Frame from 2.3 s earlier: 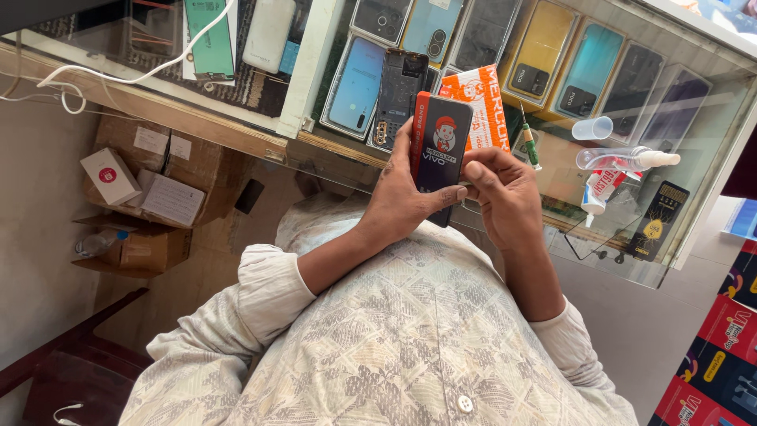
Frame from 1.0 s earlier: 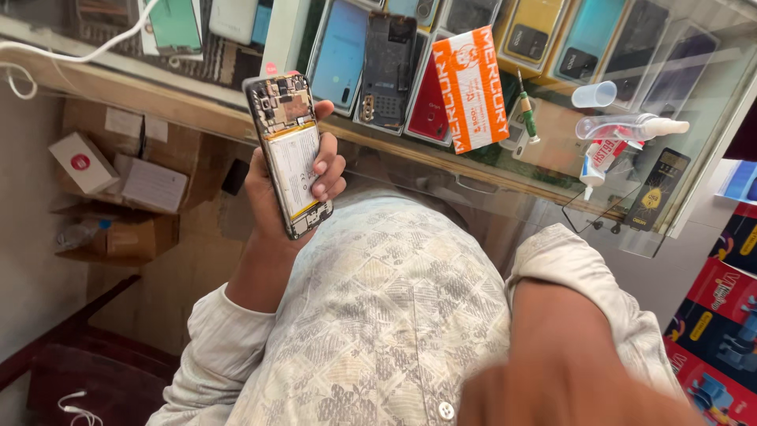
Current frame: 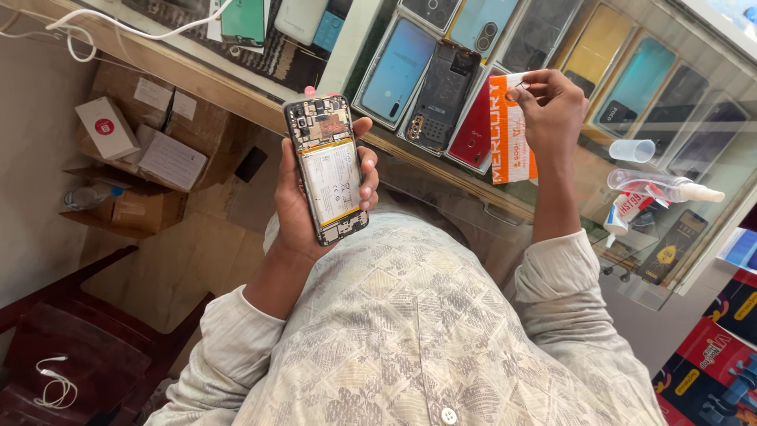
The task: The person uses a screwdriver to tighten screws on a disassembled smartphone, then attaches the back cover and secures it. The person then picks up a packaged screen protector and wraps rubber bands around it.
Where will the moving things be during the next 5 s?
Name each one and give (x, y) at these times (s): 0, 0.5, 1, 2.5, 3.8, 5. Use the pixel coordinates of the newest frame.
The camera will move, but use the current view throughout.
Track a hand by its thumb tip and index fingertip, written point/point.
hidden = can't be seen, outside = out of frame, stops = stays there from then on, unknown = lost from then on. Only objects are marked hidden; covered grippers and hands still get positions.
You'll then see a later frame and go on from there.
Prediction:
smartphone with grey and orange screen film: (326, 169) (326, 166) (324, 162) (490, 194) (466, 193) (470, 169)
dark blue phone back cover: (441, 96) (448, 94) (523, 58) (661, 315) (577, 318) (572, 267)
small SIM card tray: (517, 90) (529, 103) stops
left hand: (277, 138)/(364, 121) (269, 136)/(360, 121) (276, 135)/(355, 112) (529, 269)/(552, 168) (477, 225)/(518, 158) (470, 174)/(530, 112)
right hand: (509, 87)/(522, 76) (464, 129)/(453, 116) (548, 59)/(547, 45) (546, 355)/(548, 244) (484, 374)/(468, 235) (535, 295)/(505, 234)

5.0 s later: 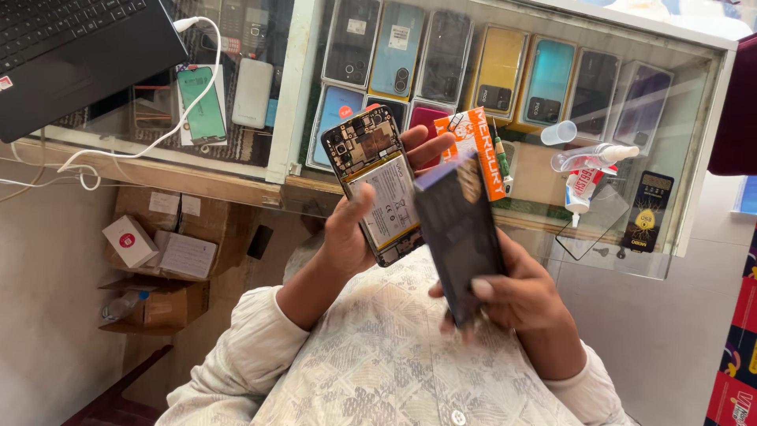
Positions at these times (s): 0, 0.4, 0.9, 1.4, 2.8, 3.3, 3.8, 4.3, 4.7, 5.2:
smartphone with grey and orange screen film: (376, 185) (382, 186) (385, 178) (403, 181) (476, 251) (480, 286) (469, 284) (462, 258) (469, 267) (435, 237)
dark blue phone back cover: (461, 239) (492, 238) (420, 181) (413, 182) (481, 259) (483, 295) (470, 296) (463, 264) (469, 273) (433, 247)
left hand: (365, 187)/(419, 126) (323, 162)/(402, 113) (337, 156)/(421, 119) (358, 160)/(427, 127) (447, 276)/(460, 244) (461, 320)/(467, 266) (452, 308)/(460, 268) (454, 275)/(462, 247) (452, 287)/(461, 258) (416, 225)/(429, 207)
right hand: (483, 282)/(450, 235) (568, 264)/(461, 229) (403, 239)/(440, 153) (398, 240)/(424, 157) (510, 265)/(506, 229) (507, 299)/(505, 266) (493, 308)/(508, 259) (484, 266)/(510, 243) (495, 279)/(506, 248) (475, 241)/(473, 228)

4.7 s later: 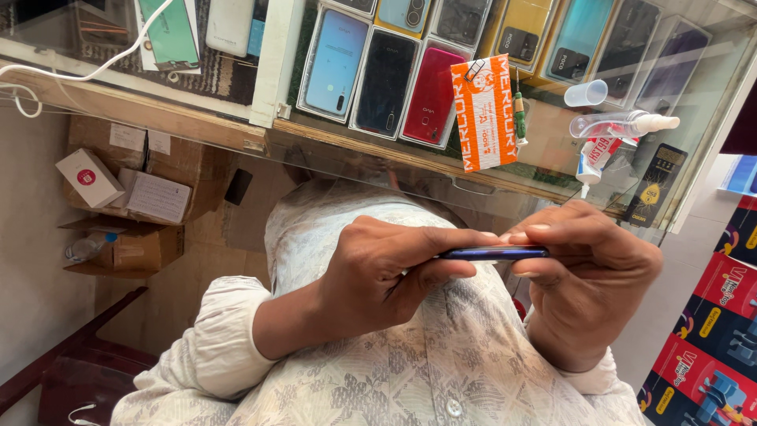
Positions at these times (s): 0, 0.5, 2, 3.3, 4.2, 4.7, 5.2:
smartphone with grey and orange screen film: (493, 248) (452, 209) (458, 207) (475, 222) (452, 202) (431, 172) (416, 139)
dark blue phone back cover: (493, 254) (450, 220) (455, 216) (475, 226) (448, 209) (428, 172) (409, 139)
left hand: (473, 270)/(486, 238) (436, 196)/(450, 174) (422, 215)/(414, 187) (461, 224)/(472, 195) (425, 191)/(436, 170) (397, 130)/(426, 124) (374, 103)/(409, 102)
right hand: (524, 265)/(535, 229) (496, 216)/(493, 200) (495, 226)/(520, 205) (480, 228)/(508, 214) (485, 228)/(498, 213) (455, 208)/(468, 185) (442, 213)/(457, 188)

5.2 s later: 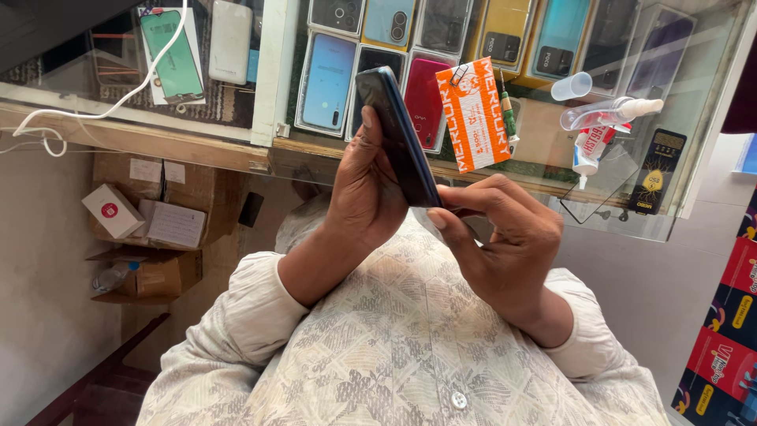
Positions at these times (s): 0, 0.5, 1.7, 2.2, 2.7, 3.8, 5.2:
smartphone with grey and orange screen film: (401, 142) (407, 148) (424, 172) (382, 176) (375, 238) (415, 243) (431, 217)
dark blue phone back cover: (395, 142) (401, 149) hidden hidden hidden (420, 226) (434, 213)
small SIM card tray: (459, 75) (459, 75) (459, 75) (459, 75) (457, 78) (445, 208) hidden
left hand: (360, 113)/(393, 108) (364, 110)/(393, 113) (419, 189)/(426, 168) (377, 171)/(387, 167) (387, 233)/(390, 220) (414, 251)/(403, 245) (419, 238)/(419, 224)
right hand: (431, 209)/(443, 184) (427, 208)/(444, 188) (469, 177)/(461, 148) (450, 128)/(445, 120) (459, 86)/(456, 77) (453, 202)/(461, 193) (453, 212)/(460, 191)

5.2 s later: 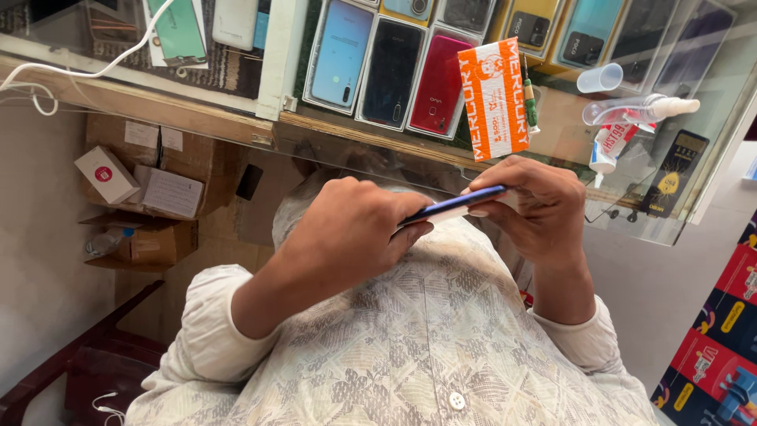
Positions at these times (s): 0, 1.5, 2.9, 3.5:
smartphone with grey and orange screen film: (444, 208) (332, 167) outside outside
left hand: (430, 230)/(430, 215) (300, 167)/(324, 174) outside outside
right hand: (467, 204)/(475, 183) (362, 193)/(378, 175) outside outside

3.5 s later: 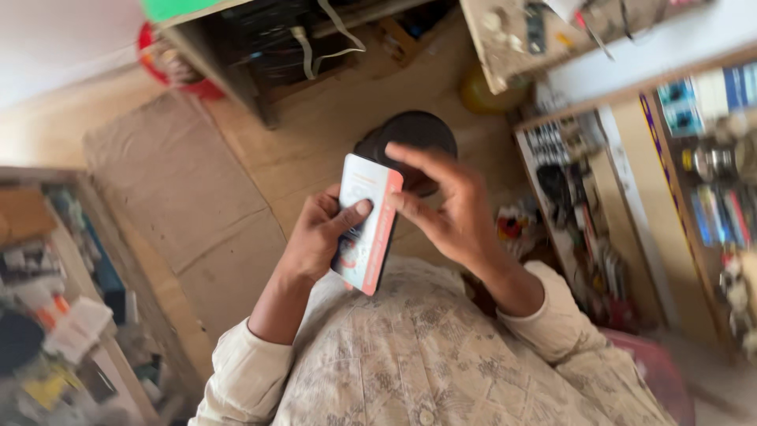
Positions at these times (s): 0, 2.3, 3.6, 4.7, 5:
smartphone with grey and orange screen film: (365, 224) (547, 80) (499, 147) (502, 90) (512, 94)
thin pink rubber band: hidden hidden hidden (575, 21) (512, 95)
left hand: (369, 205)/(377, 201) (544, 63)/(532, 64) (505, 127)/(485, 114) (504, 83)/(485, 72) (526, 109)/(509, 95)
right hand: (392, 197)/(395, 149) outside (494, 118)/(487, 114) outside (524, 94)/(494, 90)

